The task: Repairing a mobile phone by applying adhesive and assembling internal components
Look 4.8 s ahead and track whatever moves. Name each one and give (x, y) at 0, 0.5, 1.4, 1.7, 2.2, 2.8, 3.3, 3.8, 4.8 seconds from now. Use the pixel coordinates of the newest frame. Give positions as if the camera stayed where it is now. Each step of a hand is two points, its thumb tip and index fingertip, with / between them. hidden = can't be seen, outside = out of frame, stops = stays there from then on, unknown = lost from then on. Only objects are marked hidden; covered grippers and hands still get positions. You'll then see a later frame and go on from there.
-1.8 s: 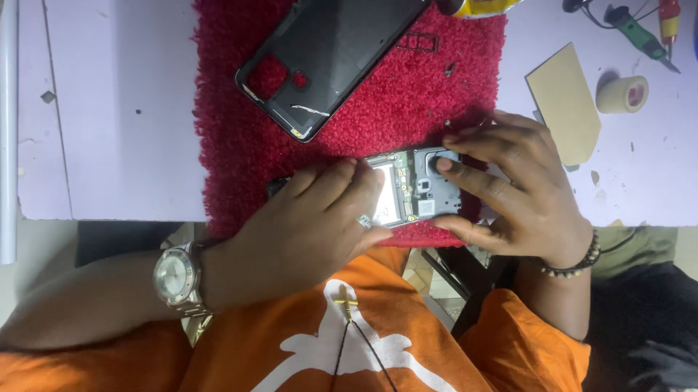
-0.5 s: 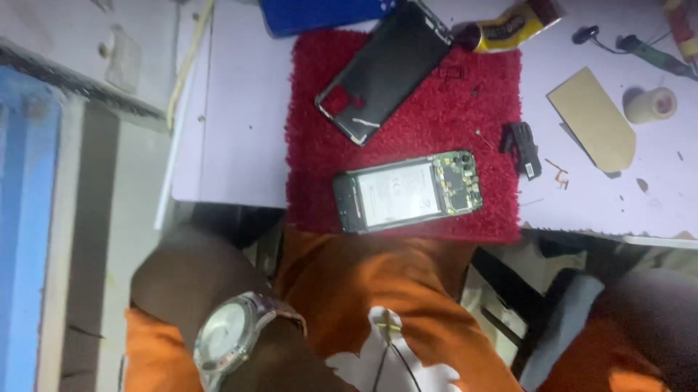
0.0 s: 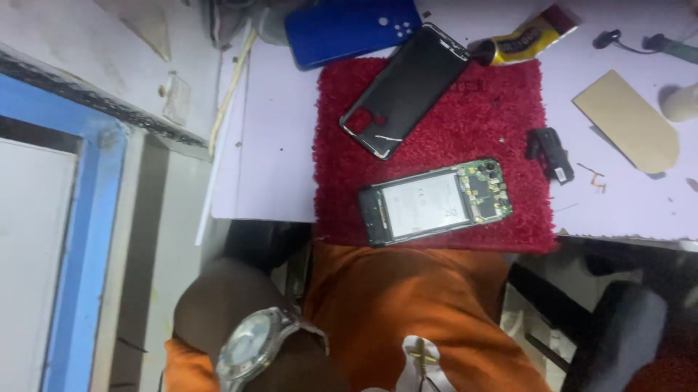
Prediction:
opened smartphone with exposed battery: (434, 201) (434, 201) (443, 209) (444, 210) (443, 212) (449, 217) (444, 219) (435, 220) (435, 220)
green-handled screwdriver: (676, 49) (693, 47) (507, 90) (505, 92) (503, 96) (515, 92) (551, 72) (605, 44) (622, 78)
left hand: outside/(306, 391) (429, 362)/(472, 307) (452, 248)/(463, 223) (452, 249)/(463, 224) (451, 248)/(465, 224) (449, 236)/(463, 194) (488, 177)/(462, 192) (379, 114)/(374, 113) (324, 151)/(330, 149)

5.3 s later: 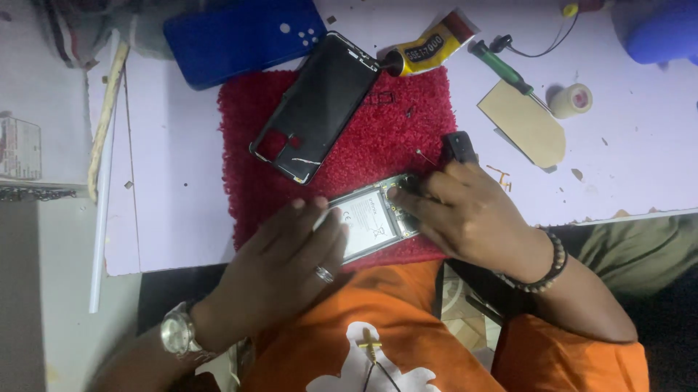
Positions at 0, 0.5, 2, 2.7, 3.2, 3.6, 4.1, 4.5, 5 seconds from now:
opened smartphone with exposed battery: (360, 222) (363, 221) (375, 217) (369, 221) stops
black motherboard cover plate with QR sticker: (461, 151) (461, 151) (432, 196) (416, 206) stops
left hand: (355, 269)/(340, 229) (364, 273)/(360, 232) (364, 286)/(356, 237) stops
right hand: (412, 217)/(394, 192) (400, 213)/(418, 216) (440, 242)/(433, 185) (420, 247)/(406, 198) (417, 249)/(395, 203) (416, 246)/(396, 207) (414, 243)/(395, 203) (417, 243)/(397, 203) (428, 243)/(412, 207)

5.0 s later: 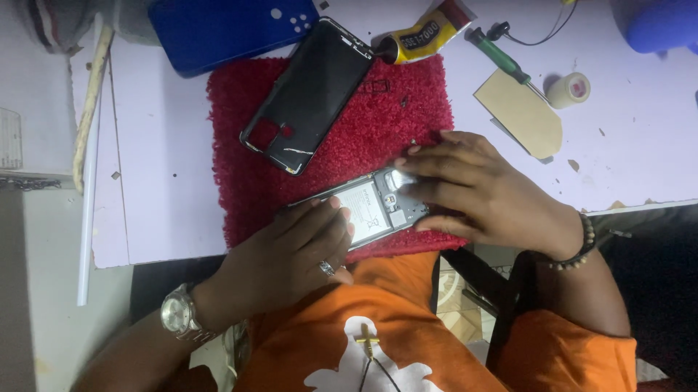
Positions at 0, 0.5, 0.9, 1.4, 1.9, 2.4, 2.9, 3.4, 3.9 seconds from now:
opened smartphone with exposed battery: (359, 212) (359, 211) (362, 216) (363, 229) (362, 276) (354, 296) (352, 303) (351, 306) (352, 313)
black motherboard cover plate with QR sticker: (405, 197) (402, 196) (403, 197) (397, 190) (378, 242) (370, 269) (368, 273) (366, 293) (367, 299)
left hand: (355, 280)/(349, 226) (356, 289)/(344, 230) (371, 246)/(354, 190) (389, 201)/(379, 193) (363, 259)/(348, 249) (343, 266)/(345, 268) (348, 279)/(344, 279) (355, 295)/(355, 269) (358, 302)/(357, 274)
right hand: (418, 233)/(403, 196) (415, 250)/(401, 145) (409, 241)/(396, 126) (418, 246)/(439, 121) (384, 270)/(386, 219) (376, 300)/(392, 244) (378, 298)/(390, 267) (395, 285)/(399, 267) (392, 281)/(385, 271)

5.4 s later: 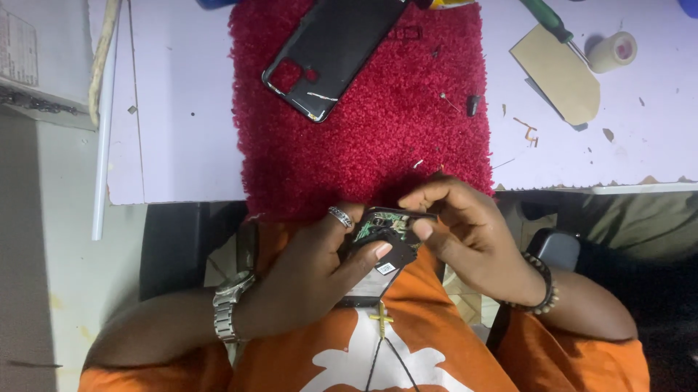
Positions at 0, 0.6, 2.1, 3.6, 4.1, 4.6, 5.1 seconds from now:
opened smartphone with exposed battery: (375, 261) (368, 256) (370, 244) stops
black motherboard cover plate with QR sticker: (389, 250) (379, 246) (374, 235) (371, 210) (373, 211) (376, 209) (385, 122)
left hand: (383, 247)/(377, 233) (370, 232)/(368, 217) (359, 243)/(364, 194) (360, 235)/(366, 196) (363, 239)/(368, 198) (362, 237)/(372, 199) (371, 233)/(373, 190)
right hand: (421, 221)/(407, 204) (373, 275)/(416, 224) (464, 196)/(474, 202) (396, 238)/(411, 193) (403, 246)/(411, 193) (413, 236)/(420, 190) (402, 190)/(401, 168)

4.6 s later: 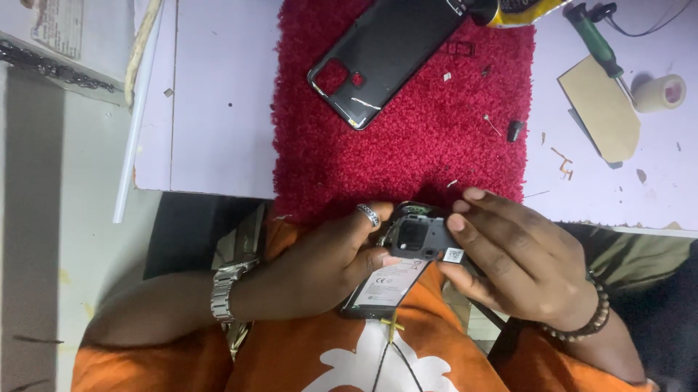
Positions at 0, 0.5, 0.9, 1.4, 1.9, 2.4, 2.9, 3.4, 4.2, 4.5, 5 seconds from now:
opened smartphone with exposed battery: (393, 264) (395, 259) (392, 262) (388, 268) (389, 269) (391, 265) (398, 260) (397, 249) (390, 252) (391, 254) (388, 258)
black motherboard cover plate with QR sticker: (425, 237) (454, 152) (454, 152) (454, 152) (454, 152) (454, 152) (454, 152) (480, 151) (445, 207) (416, 214) (406, 218)
left hand: (388, 252)/(400, 212) (398, 249)/(402, 204) (394, 252)/(399, 214) (394, 253)/(365, 247) (396, 256)/(370, 246) (394, 254)/(399, 214) (396, 247)/(400, 206) (389, 233)/(392, 190) (388, 235)/(392, 193) (392, 241)/(399, 199) (395, 239)/(399, 217)
right hand: (443, 260)/(459, 215) (441, 213)/(444, 191) (410, 211)/(411, 197) (399, 226)/(405, 206) (397, 216)/(406, 203) (440, 165)/(422, 163) (530, 118)/(547, 120) (466, 172)/(497, 131) (444, 224)/(478, 183) (414, 237)/(429, 200) (407, 248)/(417, 207)

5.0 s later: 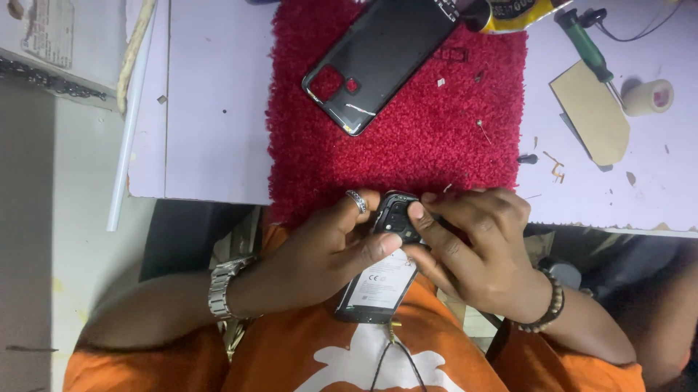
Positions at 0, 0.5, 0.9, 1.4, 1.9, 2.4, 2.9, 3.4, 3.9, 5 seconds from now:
opened smartphone with exposed battery: (386, 259) (389, 260) (393, 261) (393, 258) (387, 261) (395, 263) (399, 263) (388, 267) (393, 265) (405, 265)
black motherboard cover plate with QR sticker: (405, 220) (407, 231) (409, 233) (409, 232) (406, 221) (410, 232) (412, 234) (407, 224) (412, 222) (417, 239)
left hand: (393, 240)/(397, 217) (385, 229)/(370, 237) (383, 234)/(376, 237) (383, 233)/(372, 234) (378, 216)/(364, 225) (383, 228)/(376, 235) (386, 236)/(372, 240) (391, 228)/(385, 217) (391, 229)/(381, 222) (399, 251)/(385, 245)
right hand: (405, 249)/(415, 209) (449, 236)/(450, 196) (431, 244)/(425, 231) (429, 240)/(423, 234) (460, 220)/(421, 202) (439, 240)/(431, 249) (442, 237)/(435, 247) (458, 220)/(440, 256) (466, 232)/(443, 257) (447, 246)/(445, 253)

